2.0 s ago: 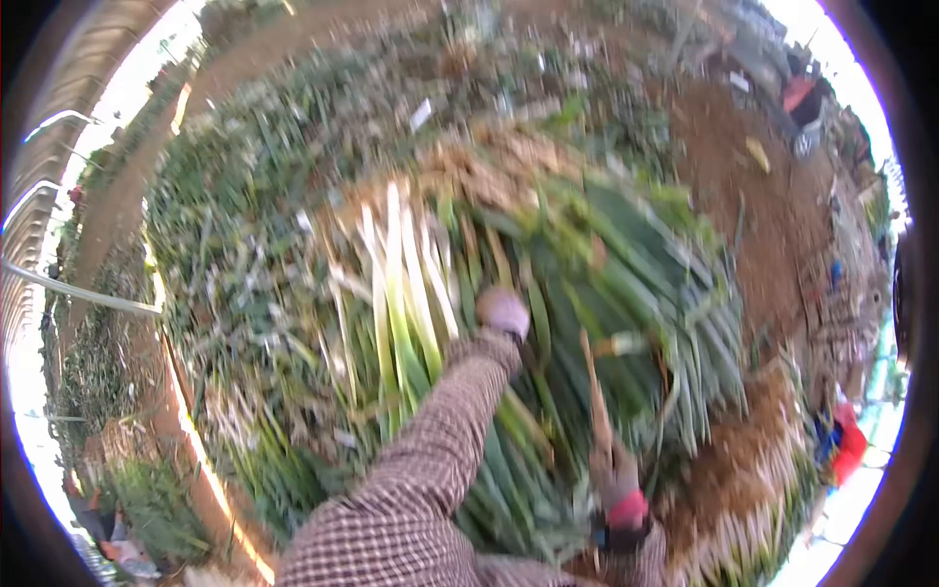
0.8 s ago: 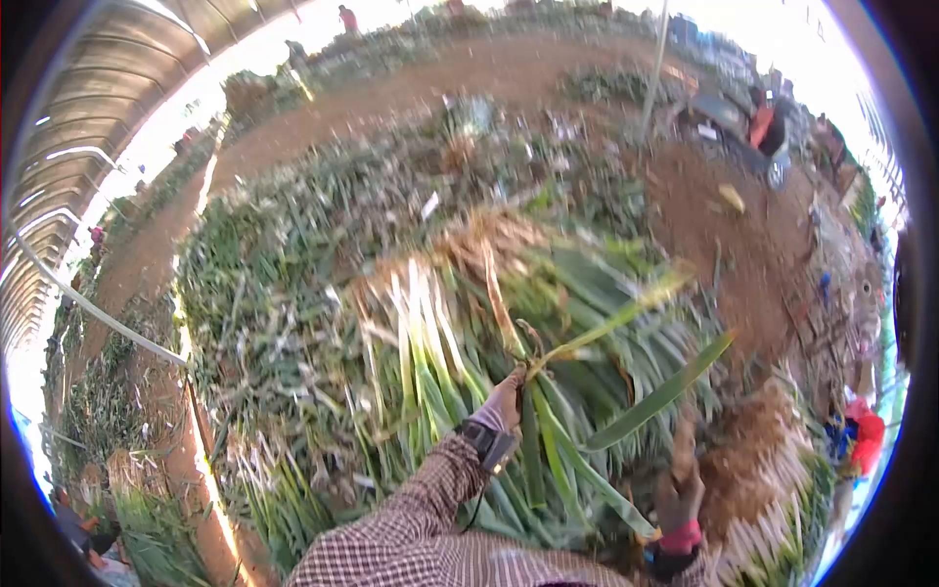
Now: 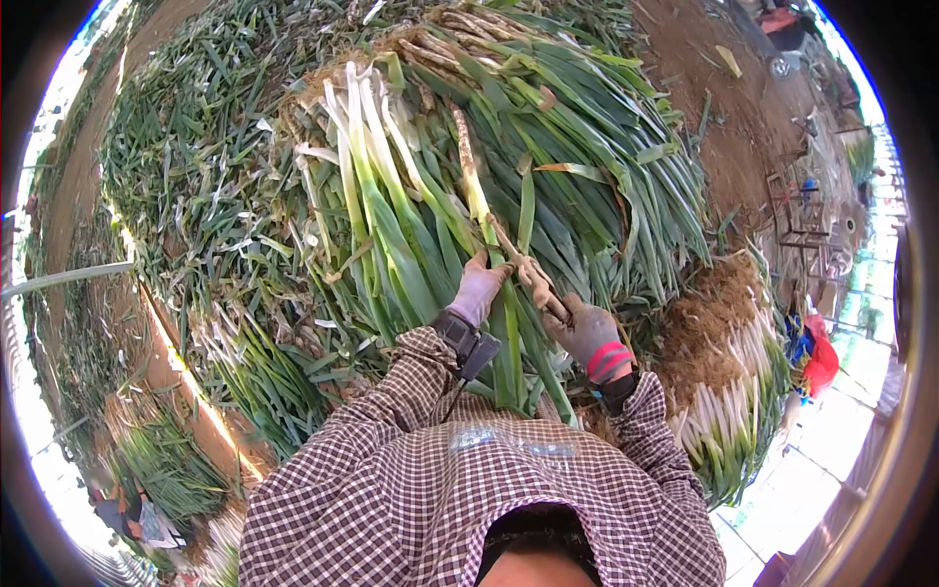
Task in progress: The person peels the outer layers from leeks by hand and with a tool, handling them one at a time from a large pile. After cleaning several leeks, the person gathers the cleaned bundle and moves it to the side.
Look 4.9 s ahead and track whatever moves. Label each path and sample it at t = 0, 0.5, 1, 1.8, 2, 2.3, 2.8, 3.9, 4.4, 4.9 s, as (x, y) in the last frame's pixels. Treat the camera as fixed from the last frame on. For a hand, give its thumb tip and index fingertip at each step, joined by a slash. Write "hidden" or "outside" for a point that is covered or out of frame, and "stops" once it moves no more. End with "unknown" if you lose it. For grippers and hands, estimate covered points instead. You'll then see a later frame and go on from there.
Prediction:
wooden-handled peeling tool: (530, 273) (488, 170) (483, 185) (454, 175) (498, 137) hidden hidden hidden (506, 144) (599, 163)
single leek: (489, 235) (477, 238) (463, 230) (400, 208) (397, 196) hidden hidden hidden hidden hidden
bundle of peeled leeks: (392, 205) (392, 205) (392, 205) (392, 205) (385, 206) (397, 187) (404, 198) (194, 367) (249, 311) (249, 311)
bunch of unpeeled leeks: (558, 85) (558, 85) (558, 85) (558, 85) (558, 85) (558, 85) (558, 85) (558, 85) (558, 85) (533, 87)
left hand: (511, 264)/(501, 248) (498, 263)/(488, 250) (473, 250)/(485, 253) (417, 221)/(418, 228) (414, 218)/(391, 209) (356, 155)/(355, 162) (369, 180)/(350, 184) (252, 392)/(237, 385) (459, 181)/(449, 170) (521, 68)/(513, 54)
right hand: (550, 316)/(567, 312) (495, 196)/(516, 198) (492, 213)/(507, 213) (473, 209)/(486, 213) (504, 176)/(527, 158) (390, 149)/(406, 130) (381, 151)/(384, 155) (279, 354)/(297, 343) (512, 179)/(544, 143) (590, 215)/(600, 183)

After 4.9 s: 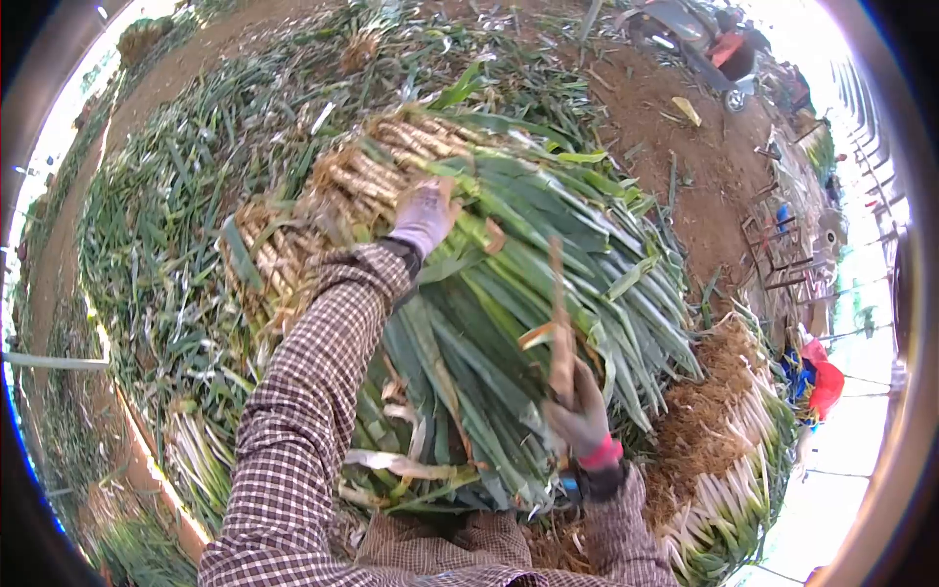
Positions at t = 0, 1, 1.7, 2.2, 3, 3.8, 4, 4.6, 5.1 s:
wooden-handled peeling tool: (560, 330) (680, 455) (417, 316) (467, 439) (370, 364) (402, 453) (390, 447) (352, 357) (352, 359)
bunch of unpeeled leeks: (484, 205) (495, 259) (430, 286) (417, 313) (396, 298) stops
single leek: hidden hidden hidden (356, 357) (346, 331) (368, 374) (359, 374) (336, 389) (317, 397)
left hand: (458, 204)/(449, 185) (520, 213)/(507, 216) (388, 367)/(383, 354) (397, 391)/(367, 373) (378, 361)/(343, 352) (394, 412)/(389, 396) (389, 418)/(382, 404) (356, 437)/(347, 408) (338, 438)/(321, 412)
right hand: (551, 403)/(563, 355) (647, 493)/(661, 474) (437, 370)/(448, 329) (508, 485)/(505, 443) (387, 398)/(404, 376) (419, 491)/(437, 466) (406, 485)/(426, 462) (352, 381)/(375, 365) (356, 392)/(374, 370)

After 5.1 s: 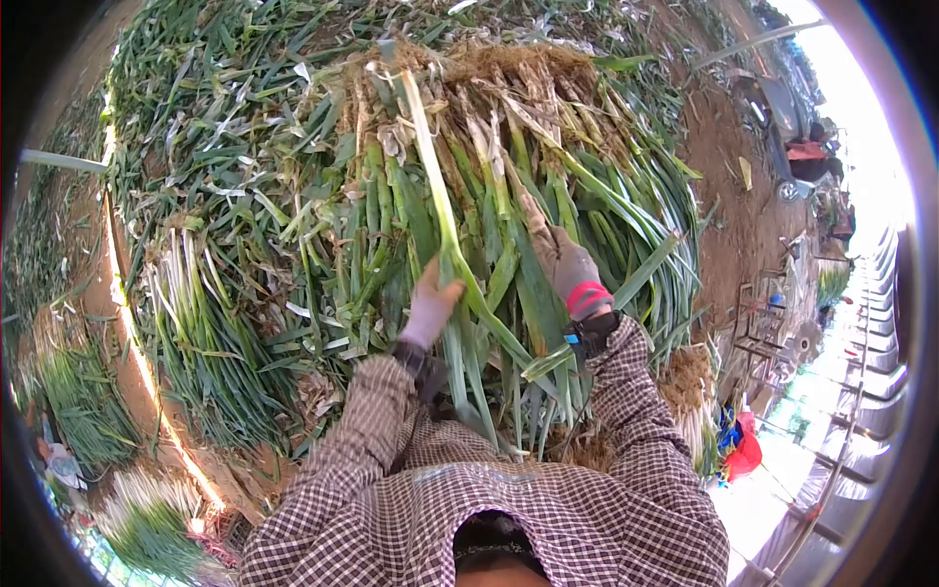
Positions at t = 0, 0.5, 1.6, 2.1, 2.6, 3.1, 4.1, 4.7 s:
wooden-handled peeling tool: (534, 217) (575, 287) (584, 335) (558, 287) (519, 252) (489, 245) (481, 196) (581, 261)
single leek: (449, 239) (434, 200) hidden hidden hidden hidden hidden hidden
single leek: hidden hidden (469, 197) (471, 219) (467, 211) (446, 212) (448, 221) (455, 248)
left hand: (457, 284)/(441, 255) (478, 221)/(451, 195) (507, 207)/(489, 196) (480, 240)/(478, 235) (442, 240)/(446, 237) (424, 224)/(412, 212) (437, 224)/(456, 232) (523, 204)/(504, 200)
right hand: (540, 244)/(550, 234) (581, 321)/(587, 306) (586, 373)/(594, 355) (568, 321)/(577, 307) (529, 276)/(539, 268) (497, 273)/(507, 264) (492, 214)/(495, 210) (587, 295)/(588, 284)

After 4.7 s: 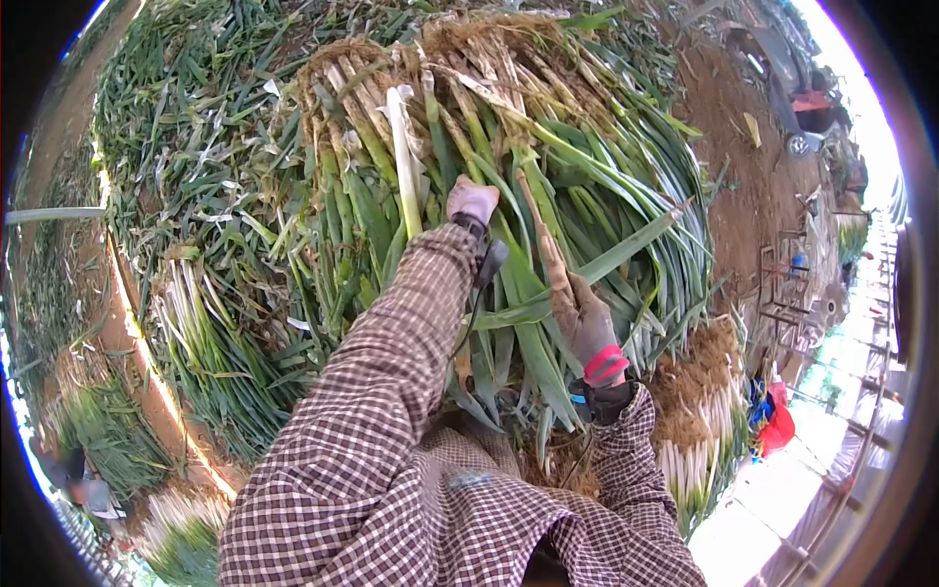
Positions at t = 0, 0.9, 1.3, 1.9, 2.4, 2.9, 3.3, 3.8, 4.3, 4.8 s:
wooden-handled peeling tool: (549, 249) (542, 378) (518, 353) (508, 342) (496, 341) (505, 345) (519, 352) (519, 349) (475, 224) (482, 243)
single leek: (477, 169) (478, 279) (466, 273) (461, 260) (457, 229) (460, 239) (464, 252) (468, 255) (461, 279) (428, 277)
left hand: (489, 190)/(471, 188) (482, 314)/(485, 297) (470, 305)/(471, 291) (469, 296)/(467, 282) (476, 300)/(449, 261) (484, 312)/(455, 274) (481, 317)/(462, 287) (476, 306)/(473, 287) (469, 308)/(461, 284) (430, 316)/(432, 289)
right hand: (558, 291)/(563, 276) (556, 420)/(567, 397) (537, 392)/(548, 375) (521, 385)/(535, 367) (506, 390)/(525, 368) (523, 382)/(527, 368) (536, 386)/(543, 379) (528, 383)/(535, 372) (482, 244)/(498, 246) (491, 275)/(500, 269)

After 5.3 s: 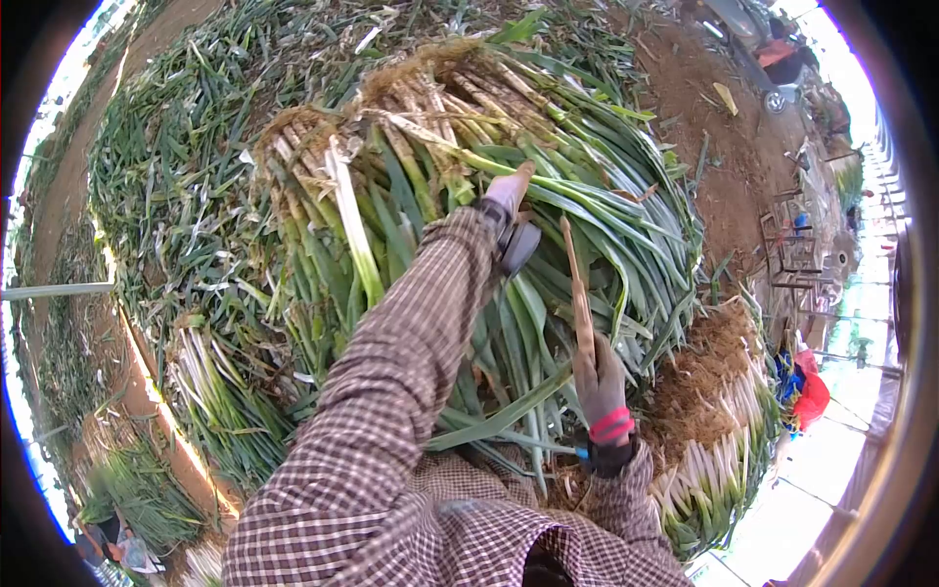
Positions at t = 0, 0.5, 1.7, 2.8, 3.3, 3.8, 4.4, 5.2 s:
wooden-handled peeling tool: (581, 305) (599, 365) (431, 229) (518, 267) (531, 359) (524, 403) (473, 301) (459, 293)
slender leek: (499, 169) (427, 306) (428, 334) (404, 278) stops
thick leek: (461, 191) (461, 191) (461, 191) (469, 211) (458, 270) (468, 298) (475, 328) (442, 336)
left hand: (528, 165)/(518, 184) (439, 304)/(436, 305) (426, 349)/(419, 336) (485, 234)/(452, 226) (484, 303)/(466, 286) (498, 346)/(472, 326) (493, 368)/(468, 349) (441, 346)/(451, 345)
right hand: (581, 349)/(585, 334) (610, 421)/(607, 394) (441, 252)/(458, 250) (528, 303)/(536, 292) (544, 401)/(553, 382) (542, 443)/(554, 421) (485, 329)/(505, 321) (464, 319)/(483, 313)

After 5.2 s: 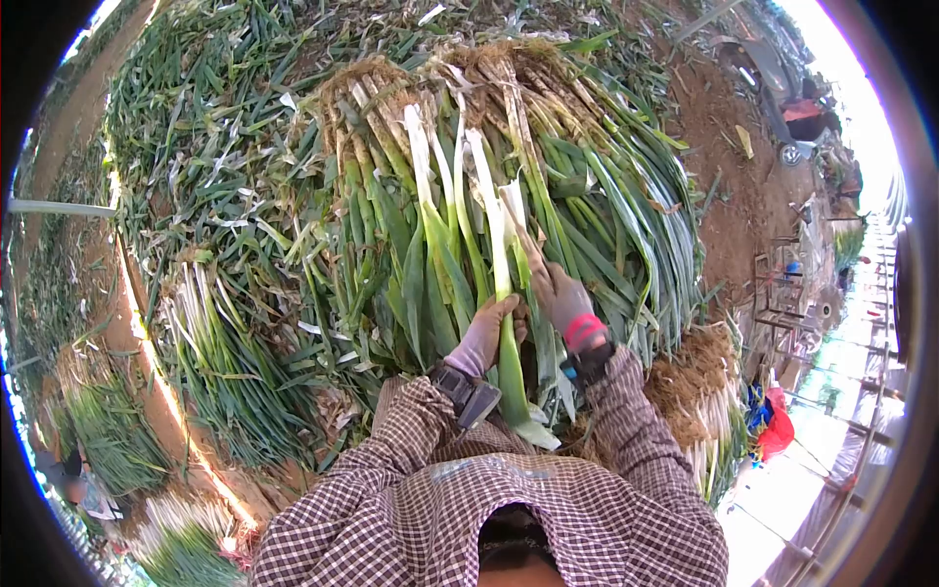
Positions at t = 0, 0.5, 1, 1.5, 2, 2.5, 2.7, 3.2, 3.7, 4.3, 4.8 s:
wooden-handled peeling tool: (531, 254) (546, 213) (606, 285) (579, 342) (546, 245) (550, 300) (549, 320) (515, 220) (560, 314) (518, 210) (508, 210)
thick leek: (503, 291) (456, 252) (422, 251) stops
single leek: (534, 179) (534, 179) (545, 206) (521, 268) (513, 267) (501, 256) (501, 261) (502, 262) (487, 275) (484, 282) (481, 282)
left hand: (513, 295)/(520, 297) (470, 271)/(450, 253) (559, 224)/(542, 218) (542, 287)/(530, 275) (532, 296)/(516, 277) (522, 282)/(515, 262) (522, 288)/(514, 270) (525, 289)/(512, 273) (497, 292)/(498, 286) (493, 314)/(491, 306) (489, 307)/(490, 305)
right hand: (536, 275)/(546, 275) (546, 230)/(552, 227) (608, 317)/(612, 304) (594, 373)/(603, 357) (556, 262)/(564, 260) (566, 321)/(569, 313) (567, 353)/(575, 344) (527, 234)/(536, 235) (569, 342)/(575, 341) (526, 232)/(534, 235) (512, 233)/(521, 239)

